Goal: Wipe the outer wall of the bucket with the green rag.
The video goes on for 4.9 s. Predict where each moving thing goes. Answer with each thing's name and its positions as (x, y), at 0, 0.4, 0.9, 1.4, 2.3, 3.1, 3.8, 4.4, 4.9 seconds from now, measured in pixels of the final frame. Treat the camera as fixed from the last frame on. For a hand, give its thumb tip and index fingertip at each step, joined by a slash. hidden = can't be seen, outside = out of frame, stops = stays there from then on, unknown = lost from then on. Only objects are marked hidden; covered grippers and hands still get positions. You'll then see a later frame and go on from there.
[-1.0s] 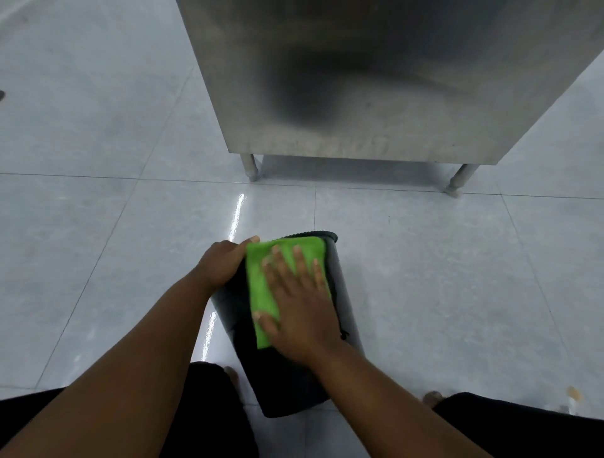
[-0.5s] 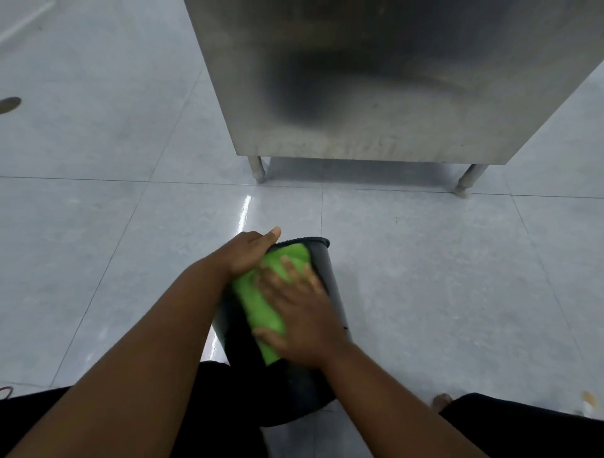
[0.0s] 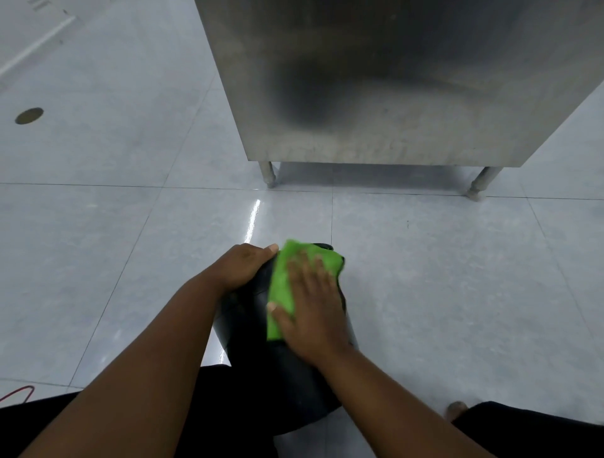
black plastic bucket: (285, 338) (282, 338) (293, 329) (297, 341) (309, 334) (308, 337) (313, 334) (313, 333) (303, 342)
green rag: (300, 286) (309, 303) (282, 371) (368, 381) (318, 301) (308, 304) (320, 284) (331, 284) (329, 318)
left hand: (277, 243)/(264, 274) (278, 245)/(256, 271) (282, 243)/(260, 276) (286, 245)/(269, 276) (307, 239)/(305, 265) (299, 237)/(292, 274) (299, 241)/(304, 269) (302, 240)/(308, 266) (256, 241)/(243, 274)
right hand: (273, 304)/(288, 263) (287, 324)/(298, 275) (260, 419)/(249, 369) (360, 325)/(346, 338) (296, 324)/(302, 273) (296, 328)/(292, 285) (297, 298)/(307, 262) (314, 297)/(319, 256) (300, 335)/(328, 283)

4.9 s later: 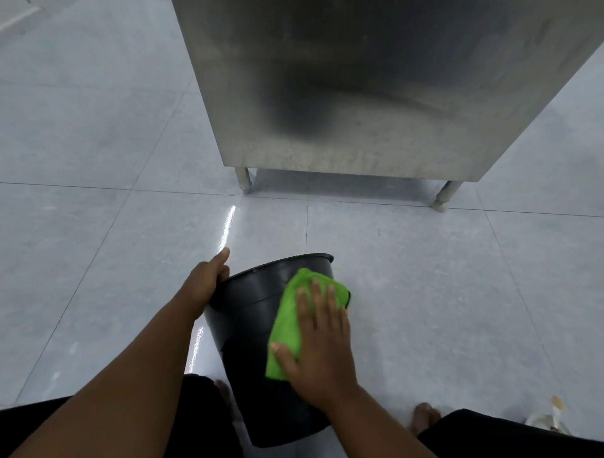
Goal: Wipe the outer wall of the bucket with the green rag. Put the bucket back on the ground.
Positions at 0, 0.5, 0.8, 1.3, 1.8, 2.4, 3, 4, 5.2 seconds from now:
green rag: (302, 323) (257, 320) (301, 296) (246, 387) (320, 316) (308, 293) (290, 294) (345, 353) (332, 277)
left hand: (230, 247)/(215, 279) (283, 235)/(283, 272) (284, 242)/(280, 268) (284, 254)/(266, 274) (280, 254)/(257, 271) (273, 255)/(254, 274) (268, 257)/(245, 275) (293, 254)/(277, 274) (216, 287)/(213, 286)
right hand: (273, 341)/(301, 288) (251, 344)/(244, 296) (287, 301)/(305, 262) (235, 435)/(220, 397) (312, 301)/(324, 285) (295, 298)/(311, 263) (274, 306)/(288, 268) (352, 318)/(343, 313) (324, 253)/(327, 254)

